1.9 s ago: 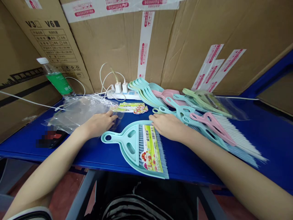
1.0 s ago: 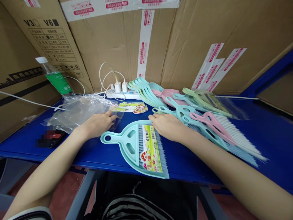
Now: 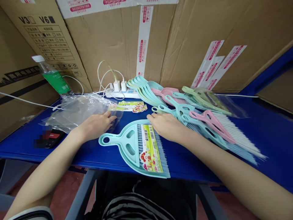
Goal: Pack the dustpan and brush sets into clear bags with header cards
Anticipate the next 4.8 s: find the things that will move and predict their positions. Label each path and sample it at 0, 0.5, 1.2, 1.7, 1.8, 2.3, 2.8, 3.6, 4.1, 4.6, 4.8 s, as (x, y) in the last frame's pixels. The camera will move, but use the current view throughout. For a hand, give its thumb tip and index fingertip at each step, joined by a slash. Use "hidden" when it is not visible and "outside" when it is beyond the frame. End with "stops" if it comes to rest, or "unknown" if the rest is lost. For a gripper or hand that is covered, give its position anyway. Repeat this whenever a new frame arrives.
clear plastic bag: (88, 114) (88, 114) (88, 114) (90, 120) (90, 121) (90, 122) (91, 121) (89, 123) stops
left hand: (110, 124)/(115, 120) (110, 123)/(115, 119) (110, 117)/(111, 114) (110, 117)/(114, 109) (111, 116)/(113, 109) (110, 116)/(113, 108) (111, 118)/(118, 111) (116, 121)/(120, 119) (119, 122)/(117, 119) stops
right hand: (155, 122)/(150, 123) (158, 122)/(150, 123) (151, 119)/(144, 120) (149, 122)/(149, 125) stops

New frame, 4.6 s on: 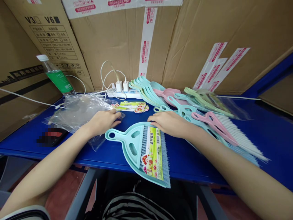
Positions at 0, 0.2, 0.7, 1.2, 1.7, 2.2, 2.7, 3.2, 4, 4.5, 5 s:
right hand: (152, 122)/(150, 125) (152, 122)/(150, 125) (154, 124)/(149, 124) (156, 123)/(150, 126) (154, 123)/(151, 125) (153, 123)/(151, 125) (154, 123)/(151, 125) (154, 123)/(151, 125) (158, 123)/(151, 125) stops

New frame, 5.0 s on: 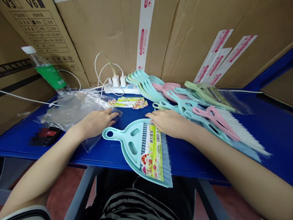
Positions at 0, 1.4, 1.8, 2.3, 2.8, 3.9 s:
left hand: (113, 121)/(118, 114) (112, 118)/(113, 112) (111, 119)/(111, 114) (112, 119)/(110, 117) (113, 120)/(112, 118) (112, 122)/(114, 116)

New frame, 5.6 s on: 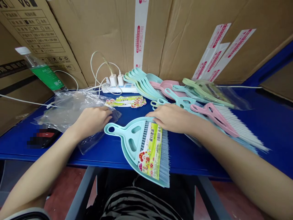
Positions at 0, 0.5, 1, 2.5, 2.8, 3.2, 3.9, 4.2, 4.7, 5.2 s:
light blue dustpan and brush set with header card: (141, 145) (137, 136) (135, 133) (131, 131) stops
clear plastic bag: (84, 121) (84, 119) (85, 120) (91, 128) (91, 127) (91, 127) (92, 127) (93, 128) stops
left hand: (110, 116)/(110, 117) (107, 110)/(105, 115) (104, 112)/(106, 115) (104, 106)/(105, 105) (103, 109)/(100, 106) (103, 109)/(98, 104) (107, 111)/(106, 110) stops
right hand: (155, 118)/(151, 123) (157, 113)/(154, 119) (155, 112)/(149, 115) (152, 112)/(147, 114) (154, 112)/(148, 114) (155, 113)/(147, 114) (154, 112)/(147, 113) (154, 113)/(147, 113) (157, 114)/(148, 116) (156, 114)/(148, 115)

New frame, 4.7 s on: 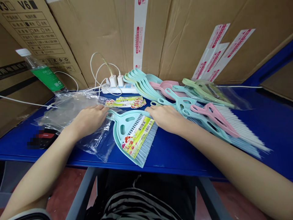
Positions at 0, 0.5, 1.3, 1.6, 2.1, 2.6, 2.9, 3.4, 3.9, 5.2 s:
clear plastic bag: (92, 130) (93, 130) (94, 136) (94, 137) (94, 135) (92, 134) (92, 134) (98, 130) (103, 128) (108, 129)
left hand: (107, 113)/(108, 112) (106, 113)/(106, 112) (102, 119)/(107, 118) (103, 119)/(107, 119) (107, 116)/(108, 113) (109, 115)/(111, 113) (110, 114)/(112, 112) (110, 113)/(118, 106) (102, 106)/(100, 98) (101, 112)/(108, 105)
right hand: (157, 115)/(148, 116) (156, 115)/(148, 116) (155, 116)/(148, 117) (155, 117)/(148, 118) (154, 112)/(148, 113) (152, 114)/(150, 118) (151, 113)/(148, 116) (149, 113)/(146, 115) (153, 111)/(147, 114) (147, 113)/(142, 114)

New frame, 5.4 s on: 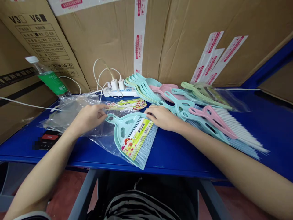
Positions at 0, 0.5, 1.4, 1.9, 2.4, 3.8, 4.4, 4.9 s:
light blue dustpan and brush set with header card: (130, 134) (128, 135) (120, 134) (119, 130) (120, 132) (118, 129) stops
clear plastic bag: (110, 131) (113, 132) (115, 133) (117, 132) (119, 134) stops
left hand: (105, 115)/(109, 110) (105, 114)/(105, 118) (100, 111)/(98, 113) (96, 109)/(94, 113) (99, 111)/(97, 114) (97, 110)/(94, 113) stops
right hand: (147, 115)/(143, 119) (146, 117)/(139, 114) (146, 124)/(135, 124) (151, 120)/(139, 120) (154, 125)/(140, 121) (151, 124)/(142, 122) stops

